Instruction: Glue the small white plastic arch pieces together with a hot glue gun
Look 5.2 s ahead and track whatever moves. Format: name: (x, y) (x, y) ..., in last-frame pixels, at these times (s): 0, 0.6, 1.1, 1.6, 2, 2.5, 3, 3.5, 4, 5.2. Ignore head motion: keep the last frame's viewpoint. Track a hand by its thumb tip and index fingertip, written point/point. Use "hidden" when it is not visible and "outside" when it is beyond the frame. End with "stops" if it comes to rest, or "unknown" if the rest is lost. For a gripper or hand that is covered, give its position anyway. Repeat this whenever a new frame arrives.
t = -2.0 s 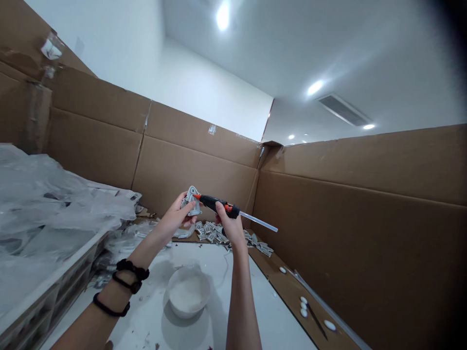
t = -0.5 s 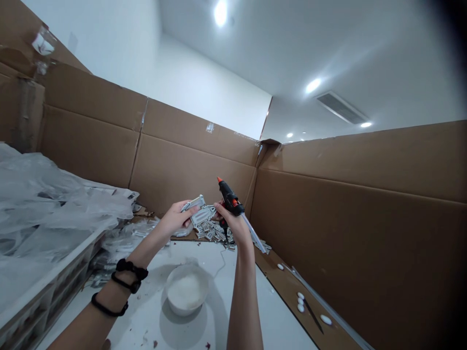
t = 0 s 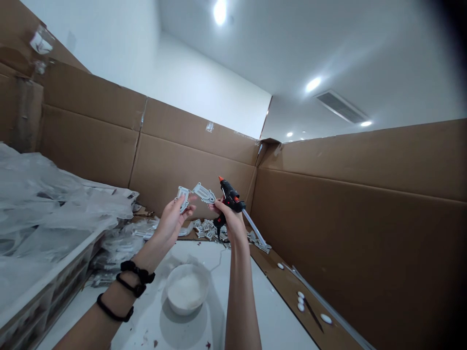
black and orange hot glue gun: (231, 196) (212, 197) (216, 201) (216, 201) (217, 201) (221, 197) (216, 197) (244, 220) (225, 236) (228, 203)
white plastic arch piece: (204, 193) (187, 195) (188, 198) (192, 200) (192, 200) (192, 200) (196, 200) (230, 223) (217, 241) hidden
white plastic arch piece: (182, 198) (172, 193) (174, 193) (178, 195) (178, 195) (178, 195) (179, 197) (198, 248) (199, 249) (192, 199)
left hand: (190, 194)/(192, 196) (188, 194)/(184, 198) (188, 194)/(185, 194) (191, 195)/(190, 194) (191, 195)/(190, 194) (191, 196)/(188, 196) (193, 197)/(191, 200) (193, 258)/(198, 261) (197, 264)/(198, 259) (200, 191)/(201, 190)
right hand: (215, 201)/(219, 201) (199, 201)/(200, 205) (217, 196)/(213, 208) (217, 195)/(215, 213) (217, 195)/(217, 214) (215, 194)/(217, 208) (204, 204)/(206, 206) (235, 222)/(236, 224) (220, 236)/(223, 237) (228, 197)/(221, 216)

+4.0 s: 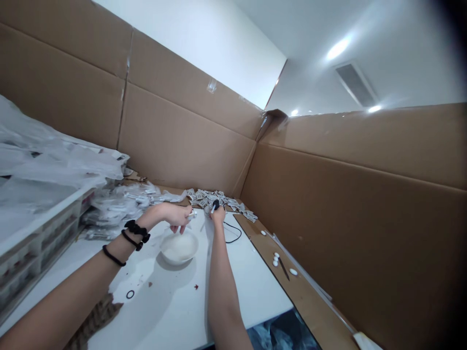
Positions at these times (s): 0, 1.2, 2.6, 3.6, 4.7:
black and orange hot glue gun: (216, 205) (227, 169) (225, 170) (242, 165) (220, 171)
white plastic arch piece: (192, 214) (188, 161) (190, 163) (186, 155) (186, 163)
left hand: (189, 226)/(190, 222) (197, 152)/(198, 153) (197, 154)/(200, 156) (191, 156)/(188, 158) (190, 156)/(183, 143)
right hand: (212, 204)/(215, 206) (227, 162)/(218, 183) (226, 163)/(222, 183) (255, 158)/(234, 175) (220, 166)/(216, 181)

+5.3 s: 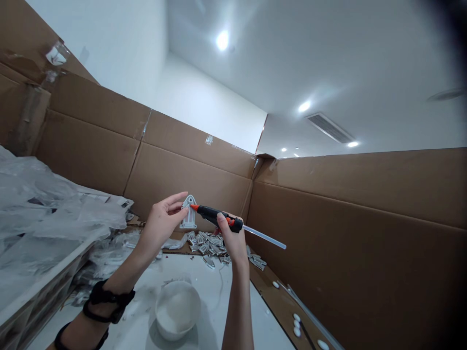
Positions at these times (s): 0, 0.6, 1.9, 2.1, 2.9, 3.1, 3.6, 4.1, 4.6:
black and orange hot glue gun: (218, 218) (227, 215) (241, 215) (260, 221) (216, 248) (219, 238) (205, 207) (220, 210) (202, 214)
white plastic arch piece: (189, 212) (189, 213) (215, 213) (239, 223) (205, 252) hidden hidden hidden hidden
small clear plastic bag: hidden hidden hidden hidden hidden (138, 238) (183, 216) (190, 220) (183, 226)
stack of white plastic arch pieces: hidden hidden hidden hidden hidden hidden (178, 216) (185, 222) (177, 224)
left hand: (193, 207)/(189, 193) (193, 207)/(189, 196) (197, 220)/(191, 206) unknown
right hand: (218, 214)/(215, 226) (223, 211)/(228, 227) (225, 220)/(227, 221) (244, 227)/(248, 228) (210, 245)/(212, 246) (210, 237)/(211, 239) (195, 213)/(197, 209) (210, 209)/(209, 216) (195, 223)/(199, 226)

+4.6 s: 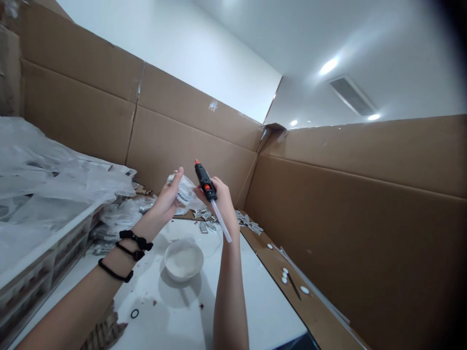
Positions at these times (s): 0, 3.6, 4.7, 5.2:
black and orange hot glue gun: (205, 182) (263, 182) (258, 179) (249, 178)
small clear plastic bag: (186, 193) outside hidden hidden
stack of white plastic arch pieces: (180, 191) (66, 152) (167, 255) (171, 247)
left hand: (185, 168)/(186, 179) (113, 145)/(126, 149) (176, 253)/(180, 254) (182, 246)/(181, 245)
right hand: (197, 190)/(202, 193) (249, 177)/(249, 175) (246, 178)/(245, 176) (238, 179)/(236, 177)

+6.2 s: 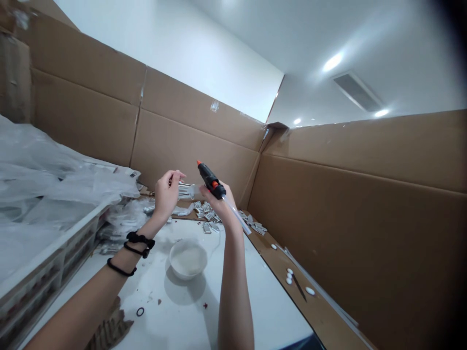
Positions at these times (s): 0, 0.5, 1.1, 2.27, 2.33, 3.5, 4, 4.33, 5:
black and orange hot glue gun: (212, 182) (198, 179) (208, 176) (218, 181) (218, 182) (228, 178) (232, 176) (227, 179) (221, 184)
stack of white plastic arch pieces: (185, 192) (180, 184) (188, 187) (192, 182) (192, 183) (195, 199) (194, 190) (191, 186) (189, 186)
white plastic arch piece: hidden (183, 177) (191, 178) (189, 174) (189, 174) (200, 189) (204, 177) (197, 176) (194, 178)
left hand: (179, 171)/(184, 179) (170, 168)/(178, 172) (186, 172)/(191, 174) (191, 173)/(192, 173) (191, 173)/(192, 173) (204, 186)/(201, 193) (195, 170)/(200, 180) (195, 175)/(196, 184) (191, 175)/(192, 185)
right hand: (201, 186)/(205, 191) (191, 184)/(194, 188) (199, 182)/(205, 184) (215, 179)/(212, 195) (215, 179)/(213, 195) (215, 181)/(214, 182) (217, 180)/(217, 184) (217, 178)/(214, 185) (216, 181)/(219, 194)

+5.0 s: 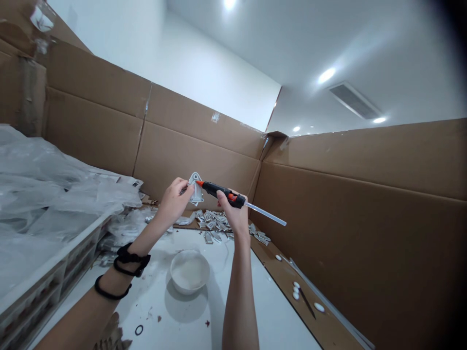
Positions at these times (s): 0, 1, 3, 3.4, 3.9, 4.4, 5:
black and orange hot glue gun: (223, 193) (235, 191) (235, 214) (248, 194) (232, 194) (218, 201) (217, 192)
stack of white plastic arch pieces: (191, 195) (182, 186) hidden hidden hidden (183, 231) (197, 203)
left hand: (193, 185)/(194, 194) (183, 179)/(184, 187) (191, 271)/(193, 268) (190, 273)/(194, 269) (193, 252)/(191, 249) (211, 215)/(204, 219) (187, 201)/(190, 198)
right hand: (218, 191)/(220, 203) (228, 187)/(233, 198) (228, 210)/(228, 213) (236, 193)/(236, 198) (220, 196)/(221, 201) (210, 210)/(212, 213) (206, 195)/(204, 198)

